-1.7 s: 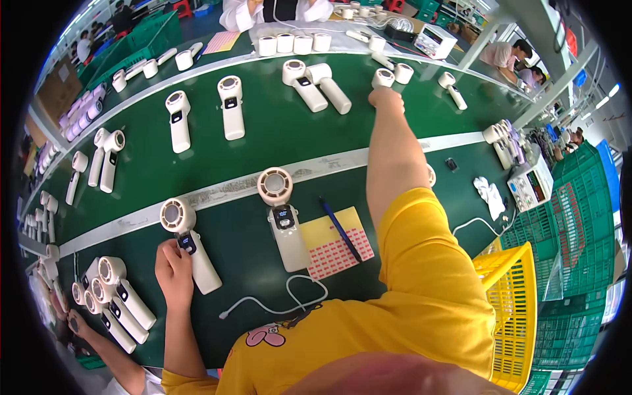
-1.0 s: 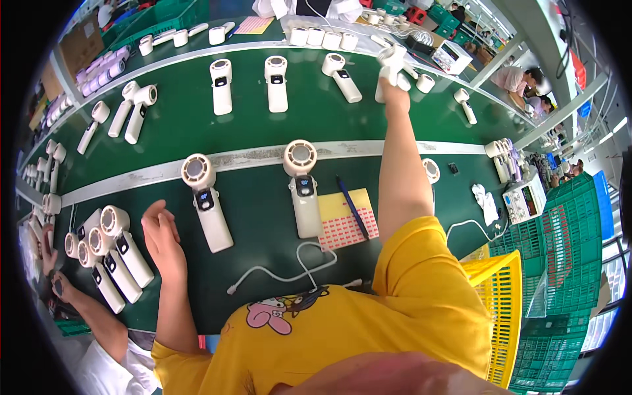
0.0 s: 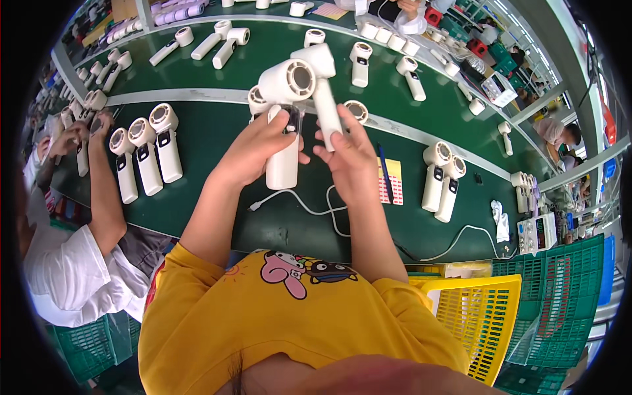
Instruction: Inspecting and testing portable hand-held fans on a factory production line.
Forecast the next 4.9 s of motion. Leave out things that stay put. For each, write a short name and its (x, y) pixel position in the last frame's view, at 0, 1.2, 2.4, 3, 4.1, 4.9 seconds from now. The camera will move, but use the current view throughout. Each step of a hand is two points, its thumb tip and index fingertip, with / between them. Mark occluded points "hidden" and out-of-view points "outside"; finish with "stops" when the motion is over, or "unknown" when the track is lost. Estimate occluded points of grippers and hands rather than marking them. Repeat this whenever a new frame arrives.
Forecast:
white hand-held fan: (285, 120) (298, 134) stops
white hand-held fan: (322, 91) (341, 133) stops
left hand: (293, 134)/(296, 123) (290, 162)/(300, 115) (285, 167)/(303, 111) (281, 170)/(301, 109) (287, 163)/(306, 113) (288, 163)/(305, 112)
right hand: (337, 134)/(331, 111) (331, 153)/(336, 112) stops

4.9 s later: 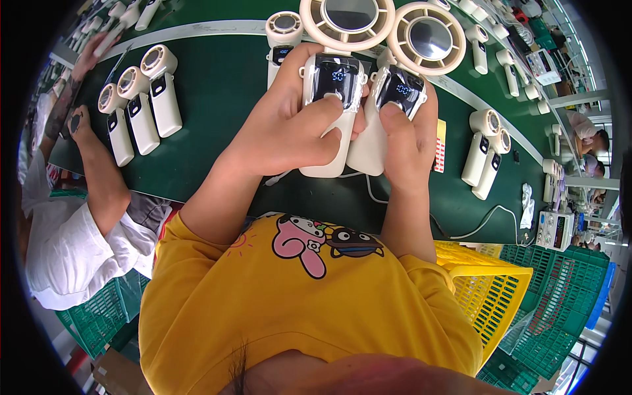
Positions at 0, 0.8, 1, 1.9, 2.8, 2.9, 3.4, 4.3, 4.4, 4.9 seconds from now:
white hand-held fan: (281, 47) (281, 47) (281, 47) (266, 56) (86, 285) (62, 280) (56, 264) (215, 85) (230, 84) (232, 87)
white hand-held fan: (335, 81) (328, 66) (328, 68) (309, 75) stops
white hand-held fan: (401, 91) (382, 75) (375, 77) (358, 70) stops
left hand: (322, 121)/(351, 52) (329, 93)/(334, 60) (332, 88)/(336, 65) (262, 62)/(250, 63) unknown
right hand: (382, 112)/(399, 62) (376, 83)/(378, 68) (369, 87)/(371, 71) (342, 98)/(336, 87) (323, 102)/(314, 89) (324, 94)/(314, 79) (314, 93)/(309, 78) (465, 53)/(452, 52) (459, 87)/(448, 86) (509, 112)/(506, 110)

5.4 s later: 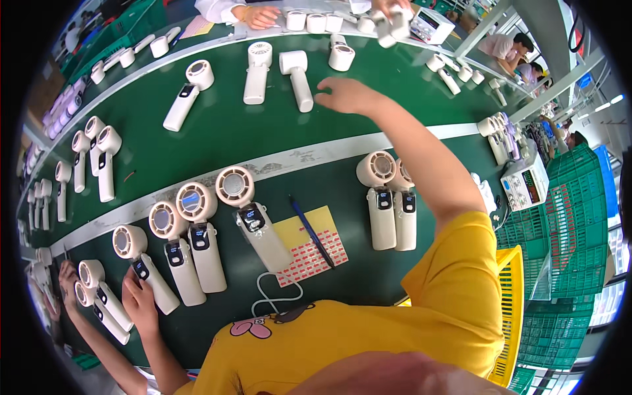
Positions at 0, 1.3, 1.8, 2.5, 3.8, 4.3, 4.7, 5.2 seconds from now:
white hand-held fan: (257, 72) (286, 79) (298, 67) (148, 313) (163, 326) (168, 324) (177, 336) (178, 331)
white hand-held fan: (298, 79) (324, 76) (333, 75) (199, 326) (235, 268) (245, 279) (219, 310) (217, 313)
left hand: (139, 283)/(135, 269) (135, 278)/(135, 267) (120, 285)/(116, 277) (183, 304)/(183, 273) (175, 314)/(174, 272) (196, 318)/(177, 271) (202, 327)/(175, 282) (199, 329)/(176, 275)
right hand: (323, 96)/(328, 92) (287, 110)/(304, 104) (299, 92)/(320, 92) (254, 327)/(202, 301) (252, 240)/(234, 236) (251, 261)/(237, 233) (239, 307)/(208, 274) unknown

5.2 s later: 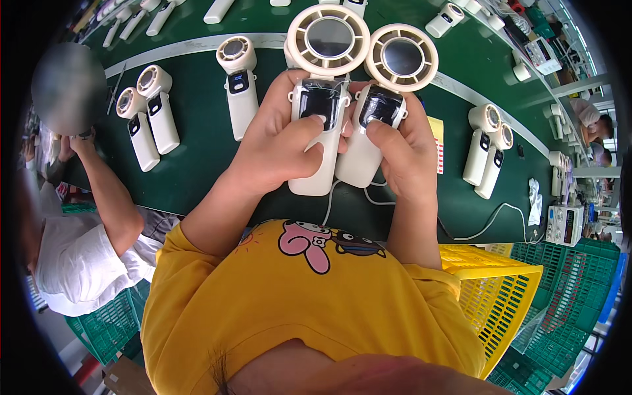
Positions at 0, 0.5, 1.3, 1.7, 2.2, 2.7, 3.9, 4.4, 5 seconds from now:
white hand-held fan: (320, 103) (320, 104) (319, 106) (319, 105) (318, 104) (320, 104) (266, 71) (269, 82) (262, 86)
white hand-held fan: (382, 106) (381, 107) (381, 108) (381, 109) (379, 107) (380, 108) (421, 99) (400, 99) (392, 98)
left hand: (310, 137)/(330, 70) (318, 129)/(324, 74) (320, 133)/(328, 76) (317, 135)/(326, 74) (309, 138)/(325, 68) (308, 140)/(328, 70) (274, 76)/(269, 67) (270, 90)/(261, 89) (246, 80)/(240, 65)

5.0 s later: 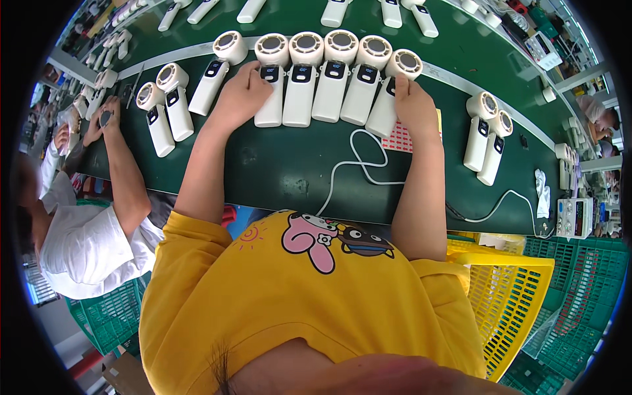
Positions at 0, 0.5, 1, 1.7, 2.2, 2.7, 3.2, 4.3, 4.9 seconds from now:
white hand-held fan: (214, 72) (202, 70) (91, 237) (62, 172) (201, 72) (201, 302) (419, 137) (480, 124) (121, 95)
left hand: (256, 76)/(251, 64) (206, 77)/(213, 64) (84, 259)/(87, 190) (68, 253)/(65, 226) (154, 93)/(225, 18) (152, 319)/(136, 242) (377, 140)/(402, 112) (478, 143)/(462, 129) (137, 124)/(141, 72)
right hand: (401, 78)/(402, 95) (421, 77)/(418, 86) (420, 72)/(413, 78) (475, 41)/(463, 43) unknown

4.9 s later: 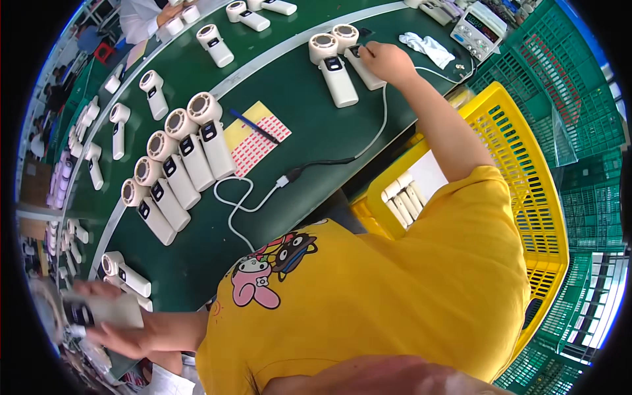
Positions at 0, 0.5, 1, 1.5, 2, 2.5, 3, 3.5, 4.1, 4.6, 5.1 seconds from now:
white hand-held fan: (87, 312) (143, 371) (111, 370) (136, 241) (145, 234) (143, 227) (138, 245) stops
white hand-held fan: (333, 68) (333, 68) (333, 68) (328, 65) (605, 175) (580, 150) (234, 161) (219, 176) (116, 383) (240, 243) (255, 220)
left hand: (105, 316)/(85, 293) (127, 379)/(102, 355) (149, 388)/(110, 362) (128, 247)/(129, 235) (145, 236)/(148, 226) (147, 230)/(144, 229) (162, 192)/(183, 151) (234, 198)/(202, 139) outside/(104, 381) (228, 262)/(246, 203) (260, 274)/(240, 242)
right hand: (365, 51)/(370, 58) (362, 56)/(371, 62) (347, 64)/(358, 70) (322, 79)/(328, 81) unknown

